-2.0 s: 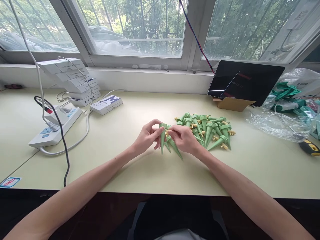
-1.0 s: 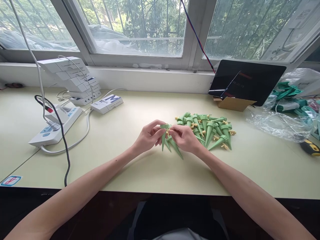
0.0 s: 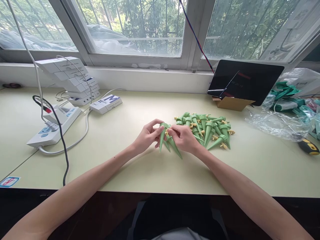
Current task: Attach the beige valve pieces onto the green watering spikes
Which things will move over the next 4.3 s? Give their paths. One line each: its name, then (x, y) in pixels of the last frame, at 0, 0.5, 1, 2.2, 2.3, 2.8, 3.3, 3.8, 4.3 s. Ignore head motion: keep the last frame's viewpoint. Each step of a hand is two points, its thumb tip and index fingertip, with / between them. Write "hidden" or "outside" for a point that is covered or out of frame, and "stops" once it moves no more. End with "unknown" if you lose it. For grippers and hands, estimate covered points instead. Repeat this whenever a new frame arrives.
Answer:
green watering spike with beige valve: (162, 134) (161, 134) (157, 130) (155, 127) (155, 126) (153, 132) stops
left hand: (164, 127)/(165, 127) (165, 126)/(165, 127) (163, 123)/(162, 128) (160, 122)/(156, 122) (160, 122)/(156, 123) (155, 125)/(153, 127) (155, 127)/(153, 130) (150, 117)/(148, 125) (149, 118)/(148, 125)
right hand: (168, 130)/(172, 139) (167, 129)/(171, 139) (170, 125)/(175, 136) (178, 122)/(177, 124) (178, 122)/(177, 124) (170, 120)/(169, 122) (167, 127)/(164, 128) (167, 121)/(163, 124) (172, 121)/(167, 124)

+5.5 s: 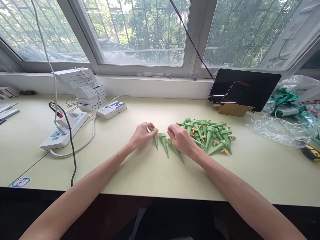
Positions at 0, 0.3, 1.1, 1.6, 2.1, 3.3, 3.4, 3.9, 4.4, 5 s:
left hand: (158, 130)/(155, 132) (158, 128)/(155, 129) (164, 126)/(160, 128) (164, 128)/(162, 129) (164, 129)/(162, 130) (163, 127)/(162, 129) (163, 127)/(162, 129) (162, 128)/(162, 130) (163, 128)/(162, 129) (163, 129)/(162, 132)
right hand: (170, 132)/(168, 134) (171, 131)/(167, 132) (173, 126)/(171, 128) (172, 129)/(169, 130) (170, 129)/(168, 132) (169, 130)/(166, 131) (169, 130)/(166, 131) (168, 131)/(168, 135) (168, 130)/(167, 132) (168, 131)/(168, 136)

